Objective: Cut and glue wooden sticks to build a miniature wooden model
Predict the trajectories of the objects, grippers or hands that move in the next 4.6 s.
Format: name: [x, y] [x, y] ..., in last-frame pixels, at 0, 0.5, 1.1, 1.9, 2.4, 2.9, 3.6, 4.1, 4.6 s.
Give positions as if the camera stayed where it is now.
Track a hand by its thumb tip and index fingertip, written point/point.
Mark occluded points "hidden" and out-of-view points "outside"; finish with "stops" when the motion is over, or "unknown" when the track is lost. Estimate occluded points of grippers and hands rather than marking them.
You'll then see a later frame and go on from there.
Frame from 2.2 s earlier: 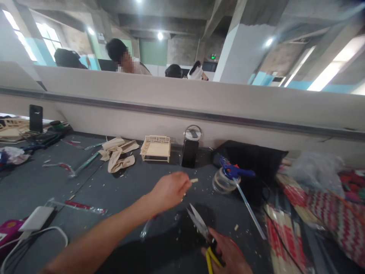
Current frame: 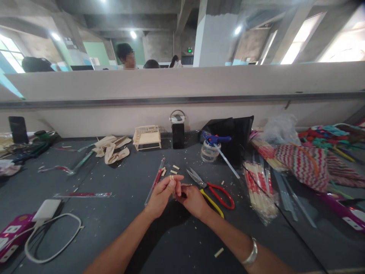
plastic bag of wrapped chopsticks: [259, 189] [259, 189] [259, 189] [259, 182] [231, 220] [200, 230] [225, 252] [258, 215] [252, 206]
short wooden stick: [172, 183] [171, 182] [160, 179] [159, 172] [180, 182] hidden hidden hidden [165, 163]
thin wooden stick: [175, 186] [174, 185] [175, 174] [170, 184] stops
pair of wooden chopsticks: hidden hidden hidden hidden [250, 211] [230, 226] [249, 219] [283, 216] [265, 229]
pair of wooden chopsticks: hidden hidden hidden hidden [239, 199] [239, 199] [243, 218] [280, 213] hidden
left hand: [175, 181]/[183, 179] [174, 180]/[181, 179] [163, 173]/[166, 176] [164, 173]/[166, 179] [185, 186]/[184, 194] [203, 215]/[198, 211] [232, 248]/[225, 228] [258, 188]/[252, 196] [164, 170]/[166, 169]
right hand: [176, 195]/[174, 198] [175, 195]/[173, 198] [175, 190]/[177, 194] [270, 199]/[268, 206] [249, 252]/[241, 244] [225, 216]/[242, 206] [251, 216]/[268, 203] [276, 209]/[273, 210] [259, 231]/[249, 224]

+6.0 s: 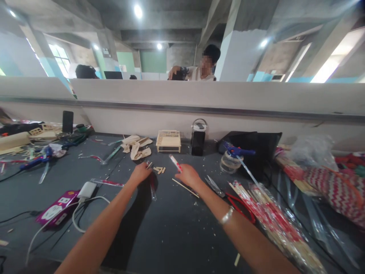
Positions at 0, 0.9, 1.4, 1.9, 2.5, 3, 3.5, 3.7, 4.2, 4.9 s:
short wooden stick: [149, 166] [155, 186] [200, 183] [183, 184] [176, 171] [170, 165] [184, 175] [192, 182] [183, 178] [191, 169]
thin wooden stick: [185, 188] [215, 176] [226, 180] stops
empty red and clear wrapper: [153, 186] [164, 226] hidden hidden hidden hidden hidden hidden hidden hidden
pair of wooden chopsticks: [177, 164] [216, 167] [225, 208] [353, 247] [185, 175] [179, 171] [188, 172] [201, 173] [278, 155] [211, 168]
pair of wooden chopsticks: hidden hidden [229, 208] outside [190, 177] [190, 179] [193, 184] [212, 165] [352, 140] [236, 148]
empty red and clear wrapper: hidden hidden hidden hidden hidden hidden hidden hidden [188, 173] [198, 202]
left hand: [149, 169]/[149, 170] [154, 193]/[158, 188] [207, 191]/[203, 184] [191, 176]/[191, 182] [181, 170]/[185, 170] [179, 168]/[182, 172] [189, 177]/[188, 187] [194, 182]/[192, 193] [188, 180]/[188, 189] [200, 175]/[206, 170]
right hand: [177, 177]/[177, 174] [219, 178]/[217, 176] [218, 219]/[218, 225] [289, 224]/[262, 215] [186, 186]/[179, 192] [185, 188]/[181, 197] [193, 188]/[188, 197] [205, 177]/[197, 176] [289, 138]/[275, 152] [223, 148]/[217, 156]

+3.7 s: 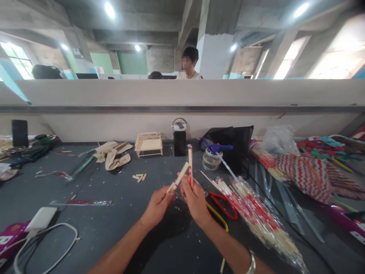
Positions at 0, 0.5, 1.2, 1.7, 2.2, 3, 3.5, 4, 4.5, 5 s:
short wooden stick: [171, 189] [161, 185] [168, 175] [148, 174] [150, 177] hidden hidden hidden hidden hidden
pair of wooden chopsticks: [179, 177] [247, 151] [185, 172] [155, 167] [152, 169] [144, 171] [134, 168] [161, 174] [170, 182] [167, 185]
pair of wooden chopsticks: [190, 167] [307, 129] [209, 147] [186, 167] [179, 170] [168, 177] [155, 177] [168, 183] [192, 166] [189, 177]
empty red and clear wrapper: hidden [167, 180] [178, 211] stops
empty red and clear wrapper: hidden hidden hidden hidden hidden hidden hidden hidden [159, 218] [171, 231]
left hand: [172, 189]/[172, 201] [166, 187]/[167, 198] [177, 181]/[184, 173] [147, 160]/[152, 166] [148, 161]/[153, 166] [149, 162]/[153, 163] [145, 160]/[149, 165] [172, 175]/[170, 185] [181, 191]/[175, 201] [177, 177]/[182, 179]
right hand: [184, 182]/[176, 181] [254, 132]/[244, 148] [196, 148]/[192, 158] [175, 164]/[174, 174] [168, 173]/[169, 181] [160, 182]/[162, 192] [159, 184]/[161, 197] [173, 167]/[171, 176] [204, 145]/[201, 151] [195, 151]/[195, 158]

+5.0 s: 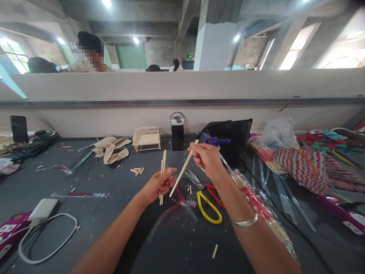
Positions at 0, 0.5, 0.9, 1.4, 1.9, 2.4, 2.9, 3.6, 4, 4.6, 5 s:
pair of wooden chopsticks: [163, 177] [165, 179] [165, 180] [164, 180] [165, 181] [164, 180] [163, 179] [142, 154] [143, 152] [146, 154] [144, 149]
pair of wooden chopsticks: [184, 169] [174, 179] [174, 181] [173, 181] [173, 180] [173, 178] [179, 160] [147, 151] [147, 151] [149, 153] [147, 149]
empty red and clear wrapper: [164, 218] [183, 216] stops
left hand: [172, 169]/[178, 171] [175, 175]/[184, 178] [175, 175]/[181, 180] [174, 175]/[181, 181] [176, 176]/[181, 180] [175, 176]/[181, 179] [171, 171]/[180, 175] [148, 144]/[150, 143] [148, 141]/[149, 141] [150, 142]/[154, 153] [156, 144]/[152, 162]
right hand: [189, 143]/[189, 150] [177, 154]/[178, 162] [173, 155]/[173, 162] [175, 156]/[173, 162] [176, 157]/[173, 162] [174, 156]/[171, 161] [184, 147]/[181, 150] [172, 168]/[161, 159] [162, 176]/[159, 169] [157, 182]/[160, 181] [157, 179]/[160, 181]

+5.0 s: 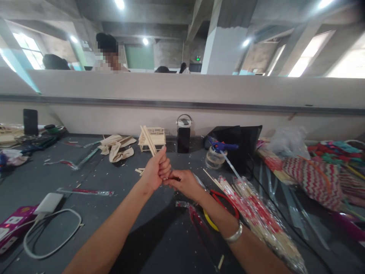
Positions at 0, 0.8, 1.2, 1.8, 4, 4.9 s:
thin wooden stick: [210, 177] [210, 177] [210, 177] [210, 177] [198, 169] [180, 171]
pair of wooden chopsticks: [153, 151] [164, 156] [172, 158] [168, 162] [159, 157] [173, 161]
pair of wooden chopsticks: hidden hidden [195, 177] [179, 168] [162, 154] [177, 158]
left hand: [165, 146]/[160, 164] [176, 155]/[167, 169] [187, 169]/[188, 167] [183, 175]/[180, 174] [169, 155]/[168, 164] [184, 166]/[184, 175]
right hand: [163, 181]/[166, 183] [208, 174]/[211, 173] [198, 143]/[198, 147] [176, 163]/[175, 165] [200, 167]/[199, 169] [182, 159]/[182, 161]

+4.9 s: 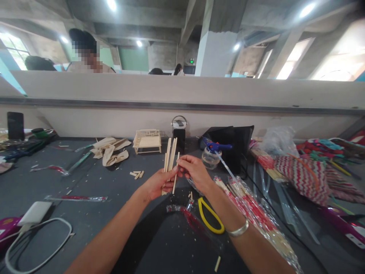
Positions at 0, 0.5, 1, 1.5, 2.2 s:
pair of wooden chopsticks: [169, 164] [151, 159] [158, 161] [172, 167] [166, 160]
pair of wooden chopsticks: [172, 160] [153, 158] [160, 159] [174, 164] [169, 158]
left hand: [179, 168]/[180, 177] [162, 157]/[163, 167] [170, 165]/[167, 172] [180, 177]/[176, 181] [184, 172]/[182, 172]
right hand: [177, 161]/[178, 163] [179, 168]/[178, 171] unknown

